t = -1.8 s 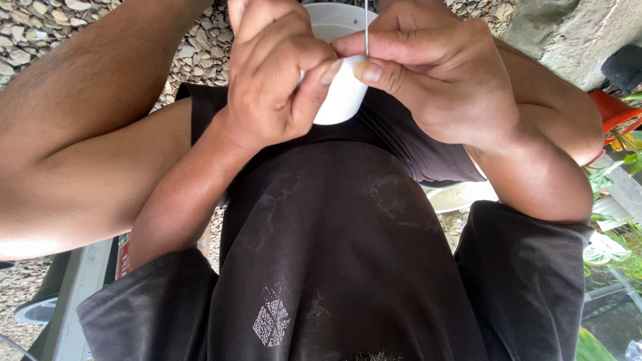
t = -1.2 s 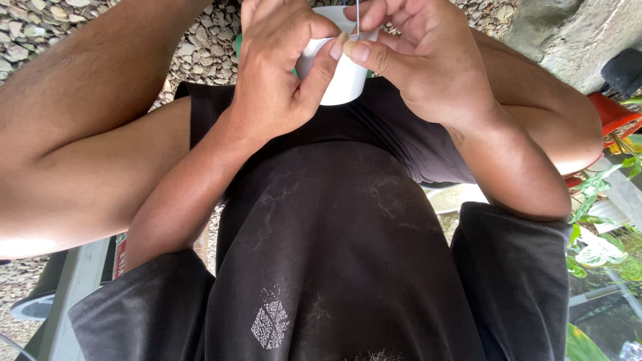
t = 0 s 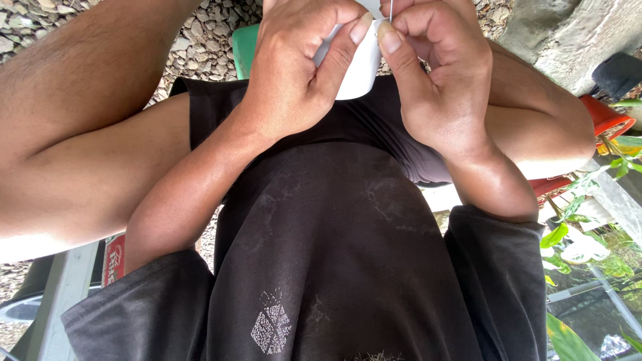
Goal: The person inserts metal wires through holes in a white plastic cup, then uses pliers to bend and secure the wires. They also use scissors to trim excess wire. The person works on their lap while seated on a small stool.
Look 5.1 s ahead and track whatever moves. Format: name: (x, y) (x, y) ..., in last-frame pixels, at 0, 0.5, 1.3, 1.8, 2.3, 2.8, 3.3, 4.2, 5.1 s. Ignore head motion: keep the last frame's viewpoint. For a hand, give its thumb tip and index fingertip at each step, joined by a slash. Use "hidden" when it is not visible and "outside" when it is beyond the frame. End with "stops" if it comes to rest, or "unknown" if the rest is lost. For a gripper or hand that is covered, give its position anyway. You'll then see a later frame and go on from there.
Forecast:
white plastic pot: (353, 58) (355, 57) (347, 65) (348, 52) outside outside outside outside outside
three-strand metal wire hanger: (390, 10) (390, 9) (371, 10) outside outside hidden hidden hidden hidden
left hand: (357, 30)/(365, 32) (360, 31)/(365, 36) (357, 47)/(351, 50) (338, 49)/(342, 45) unknown
right hand: (387, 29)/(391, 41) (382, 31)/(390, 39) (363, 48)/(376, 39) (355, 64)/outside (367, 41)/outside unknown

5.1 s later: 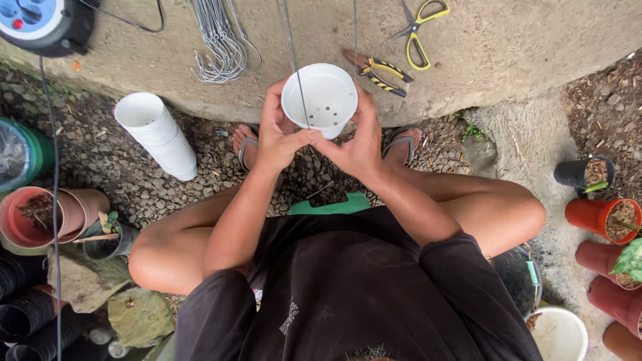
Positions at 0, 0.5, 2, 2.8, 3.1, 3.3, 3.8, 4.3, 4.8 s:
white plastic pot: (319, 100) (320, 121) (291, 124) (314, 117) (329, 126) (329, 135) (335, 149) (341, 157) (341, 160)
three-strand metal wire hanger: (293, 50) (271, 91) (222, 78) (305, 64) (427, 92) (438, 139) (443, 124) (443, 129) (436, 127)
rusty pliers with yellow-black handles: (376, 71) (376, 71) (372, 45) (391, 42) (384, 50) (379, 78) (383, 99) (386, 108) (386, 110)
left hand: (318, 132)/(296, 79) (327, 173)/(297, 91) (260, 152)/(275, 121) (277, 133)/(304, 96) (311, 156)/(313, 102) (321, 176)/(314, 106) (340, 199)/(316, 117) (356, 221)/(319, 120) (359, 225)/(318, 128)
right hand: (312, 135)/(355, 85) (307, 165)/(368, 107) (366, 59)/(379, 53) (395, 45)/(386, 47) (378, 77)/(376, 68) (393, 94)/(388, 84) (412, 108)/(410, 104) (406, 111)/(406, 99) (407, 109)/(400, 96)

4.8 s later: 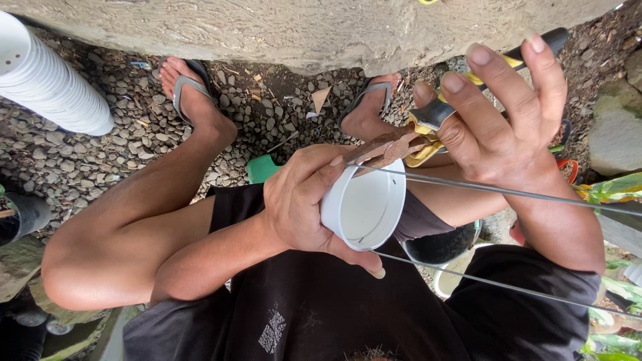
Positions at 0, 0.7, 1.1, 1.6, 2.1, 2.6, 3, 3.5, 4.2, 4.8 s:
white plastic pot: (363, 204) (363, 200) (364, 204) (363, 208) (365, 211) (365, 212) (365, 215) (364, 217) (364, 220) (364, 212)
three-strand metal wire hanger: (512, 193) (520, 191) (518, 200) (520, 211) (526, 216) (525, 217) (524, 222) (523, 227) (522, 235) (521, 234)
rusty pliers with yellow-black handles: (425, 130) (423, 125) (423, 131) (427, 138) (433, 138) (432, 139) (434, 142) (434, 144) (433, 148) (432, 141)
left hand: (382, 282)/(336, 162) (380, 276)/(335, 160) (380, 277)/(337, 165) (381, 280)/(343, 173) (382, 283)/(348, 174) (381, 279)/(348, 174) (382, 282)/(351, 178) (382, 282)/(348, 185) (379, 285)/(346, 189) (376, 278)/(350, 176)
right hand: (435, 112)/(438, 100) (439, 103)/(443, 93) (436, 106)/(443, 91) (441, 116)/(443, 108) (434, 110)/(443, 101) (446, 139)/(454, 110) (450, 137)/(464, 117) (450, 138)/(465, 121) (444, 142)/(462, 127) (448, 126)/(452, 106)

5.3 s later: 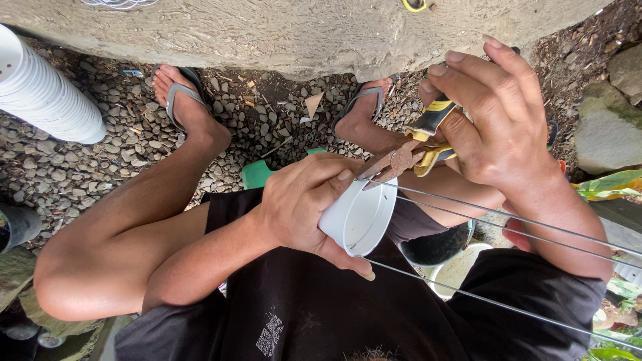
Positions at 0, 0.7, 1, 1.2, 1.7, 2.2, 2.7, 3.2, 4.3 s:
white plastic pot: (359, 214) (351, 166) (330, 128) (312, 114) (296, 114) (294, 120) (290, 124) (281, 117) (337, 178)
three-strand metal wire hanger: (512, 230) (499, 163) (441, 43) outside (351, 10) (267, 18) (247, 32) (288, 13) (509, 174)
rusty pliers with yellow-black handles: (423, 140) (433, 91) (395, 67) (394, 78) (382, 125) (385, 162) (378, 170) (405, 139) (408, 93)
left hand: (372, 281)/(346, 176) (350, 220)/(326, 130) (297, 165)/(301, 90) (266, 125)/(251, 72) (337, 171)/(238, 75) (333, 180)/(250, 88) (324, 178)/(261, 92) (319, 169)/(253, 87) (353, 247)/(292, 128)
right hand: (433, 127)/(432, 103) (404, 116)/(382, 93) (384, 106)/(340, 79) (370, 108)/(340, 71) (341, 144)/(342, 93) (333, 163)/(348, 112) (327, 160)/(346, 117) (358, 143)/(352, 131) (437, 85)/(426, 52)

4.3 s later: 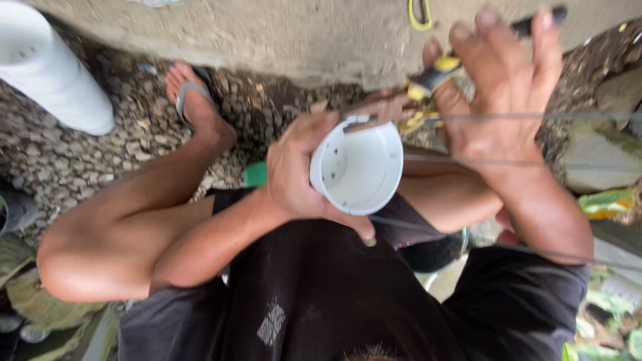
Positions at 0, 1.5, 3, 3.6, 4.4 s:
white plastic pot: (356, 165) (368, 203) stops
three-strand metal wire hanger: (512, 163) (514, 219) (519, 223) (518, 221) (519, 212)
rusty pliers with yellow-black handles: (421, 95) (433, 134) (431, 141) stops
left hand: (365, 233)/(322, 117) (376, 281)/(349, 154) (385, 280)/(356, 160) (387, 282)/(355, 159) (386, 278)/(350, 158)
right hand: (447, 89)/(440, 59) (441, 107)/(438, 102) (437, 119)/(433, 102) (432, 122)/(433, 113) (433, 115)/(434, 99)

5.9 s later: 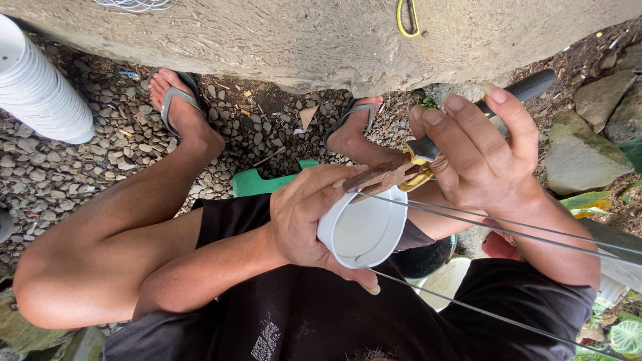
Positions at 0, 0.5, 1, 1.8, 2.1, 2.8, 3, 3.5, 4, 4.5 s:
white plastic pot: (363, 224) (362, 227) (364, 230) (365, 234) (363, 238) (362, 240) (361, 241) (362, 241) (363, 247) (364, 249)
three-strand metal wire hanger: (512, 233) (514, 245) (515, 253) (514, 260) (512, 264) (509, 263) (506, 264) (506, 265) (508, 276) (510, 277)
rusty pliers with yellow-black handles: (419, 160) (419, 163) (422, 168) (425, 174) (424, 177) (425, 179) (424, 180) (424, 181) (429, 183) (431, 185)
left hand: (376, 297)/(342, 184) (377, 298)/(345, 190) (380, 297)/(354, 190) (383, 296)/(355, 200) (380, 298)/(354, 207) (378, 298)/(351, 209) (377, 298)/(348, 211) (377, 298)/(351, 213) (376, 305)/(351, 214) (377, 306)/(353, 218)
right hand: (422, 132)/(422, 118) (420, 129)/(426, 128) (422, 134)/(428, 130) (428, 145)/(428, 135) (429, 156)/(430, 143) (427, 164)/(420, 142) (431, 171)/(428, 152) (429, 173)/(434, 160) (437, 173)/(435, 159) (432, 178)/(454, 177)

